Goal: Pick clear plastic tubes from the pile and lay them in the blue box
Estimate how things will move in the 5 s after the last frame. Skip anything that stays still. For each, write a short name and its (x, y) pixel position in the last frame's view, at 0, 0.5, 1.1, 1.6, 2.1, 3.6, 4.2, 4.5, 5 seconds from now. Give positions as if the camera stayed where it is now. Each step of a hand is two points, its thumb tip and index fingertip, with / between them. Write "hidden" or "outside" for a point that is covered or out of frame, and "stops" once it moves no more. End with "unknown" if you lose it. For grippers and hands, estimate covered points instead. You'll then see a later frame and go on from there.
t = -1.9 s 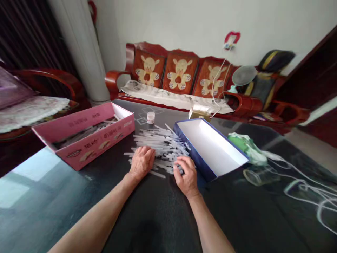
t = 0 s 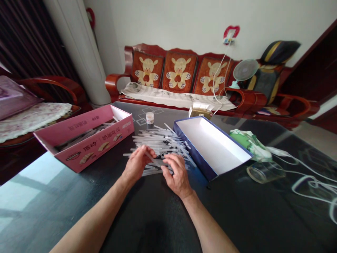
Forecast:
clear plastic tube (pen barrel): (154, 160) hidden hidden hidden hidden (152, 152) (153, 150) (153, 151) (154, 152)
thin pen refill: hidden hidden (183, 153) (166, 154) (163, 153) (161, 150) (158, 149) hidden hidden
left hand: (145, 145)/(151, 151) (144, 149)/(145, 144) (148, 153)/(150, 145) (148, 151)/(149, 145) (150, 151)/(151, 146) (154, 155)/(156, 148) (152, 154)/(156, 147) (147, 150)/(150, 142) (152, 153)/(154, 149)
right hand: (166, 166)/(164, 163) (179, 158)/(176, 156) (186, 157)/(182, 156) (169, 155)/(167, 156) (167, 154)/(166, 156) (171, 145)/(166, 148) (164, 147)/(165, 147) (155, 161)/(152, 162) (159, 152)/(159, 151)

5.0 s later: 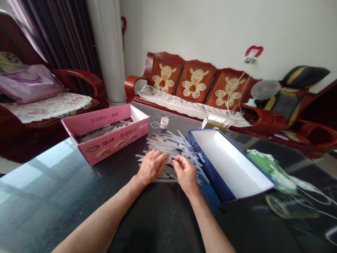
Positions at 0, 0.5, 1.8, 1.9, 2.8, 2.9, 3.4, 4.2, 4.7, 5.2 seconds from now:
clear plastic tube (pen barrel): (168, 160) (170, 160) (170, 159) (170, 159) (173, 160) (173, 160) (172, 162) (175, 159) (182, 149) (177, 147)
left hand: (167, 160)/(169, 156) (168, 162)/(170, 158) (168, 162)/(172, 159) (168, 162)/(171, 159) (171, 164)/(173, 162) (170, 163)/(173, 162) (170, 163)/(173, 162) (174, 161)/(177, 160) (180, 153)/(184, 153) (174, 140)/(173, 139)
right hand: (174, 160)/(173, 158) (173, 162)/(171, 159) (173, 162)/(171, 159) (173, 162)/(172, 159) (178, 162)/(175, 164) (177, 164)/(175, 161) (177, 164)/(174, 163) (178, 161)/(175, 161) (187, 150)/(182, 160) (193, 151)/(185, 154)

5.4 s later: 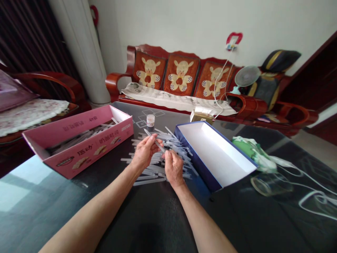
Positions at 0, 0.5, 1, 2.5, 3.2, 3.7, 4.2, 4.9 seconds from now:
clear plastic tube (pen barrel): (155, 141) (154, 142) (154, 140) (156, 149) hidden hidden hidden hidden
left hand: (155, 136)/(157, 136) (156, 139)/(154, 133) (156, 142)/(157, 136) (158, 150)/(159, 149) (162, 154)/(162, 152) (161, 152)/(161, 151) stops
right hand: (168, 151)/(163, 159) (167, 155)/(163, 159) (177, 151)/(173, 149) (176, 156)/(173, 154) (173, 181)/(171, 179) (168, 180)/(167, 179) (169, 160)/(167, 160) (159, 178)/(153, 174)

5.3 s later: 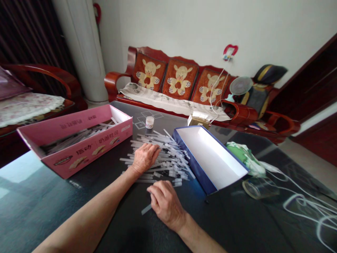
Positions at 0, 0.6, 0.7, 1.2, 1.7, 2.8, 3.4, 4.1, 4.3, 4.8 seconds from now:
clear plastic tube: (150, 207) (154, 185) (154, 184) (154, 184) hidden hidden hidden hidden hidden hidden
left hand: (159, 151)/(158, 148) (159, 151)/(159, 148) (160, 151)/(159, 149) (160, 152)/(160, 147) (157, 149)/(158, 145) (163, 154)/(163, 151) (161, 160)/(161, 156) (157, 157)/(158, 154) stops
right hand: (155, 192)/(149, 190) (161, 169)/(156, 165) (165, 167)/(161, 163) (168, 166)/(163, 161) (147, 181)/(147, 179) (161, 175)/(158, 174) (174, 165)/(171, 164) (185, 168)/(181, 170) (184, 173)/(179, 173) (182, 172)/(177, 175)

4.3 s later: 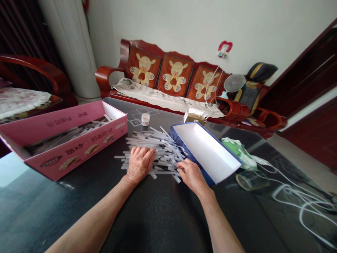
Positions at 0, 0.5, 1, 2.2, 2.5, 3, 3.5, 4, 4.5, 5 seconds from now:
left hand: (154, 155)/(155, 151) (155, 155)/(156, 151) (155, 156)/(156, 152) (153, 153)/(154, 150) (154, 154)/(155, 150) (155, 155)/(156, 151) (157, 158)/(161, 152) stops
right hand: (180, 169)/(176, 169) (178, 169)/(174, 171) (177, 160)/(176, 159) (168, 155)/(165, 154) (167, 157)/(164, 156) (177, 181)/(175, 180) (171, 161)/(166, 157) (169, 158)/(164, 155) (166, 157)/(166, 153) (170, 153)/(167, 149)

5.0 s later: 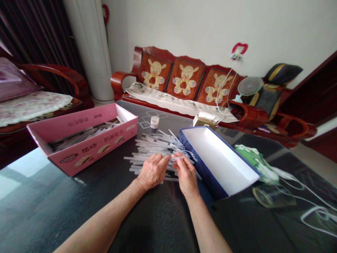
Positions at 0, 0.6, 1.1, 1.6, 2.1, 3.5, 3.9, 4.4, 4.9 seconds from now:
clear plastic tube (pen barrel): (172, 158) (170, 158) (172, 158) (177, 157) (217, 157) (236, 166) stops
left hand: (167, 163)/(171, 157) (165, 163)/(169, 161) (166, 161)/(168, 156) (165, 161)/(171, 154) (161, 161)/(170, 153) (161, 160)/(168, 153) (160, 160)/(168, 153) (169, 166)/(176, 159) (157, 156)/(161, 150)
right hand: (179, 158)/(176, 154) (177, 157)/(174, 156) (172, 158)/(173, 156) (184, 161)/(180, 161) (226, 167)/(224, 166) (204, 155)/(200, 153) (187, 161)/(186, 156) (178, 164)/(173, 162) (191, 161)/(188, 159)

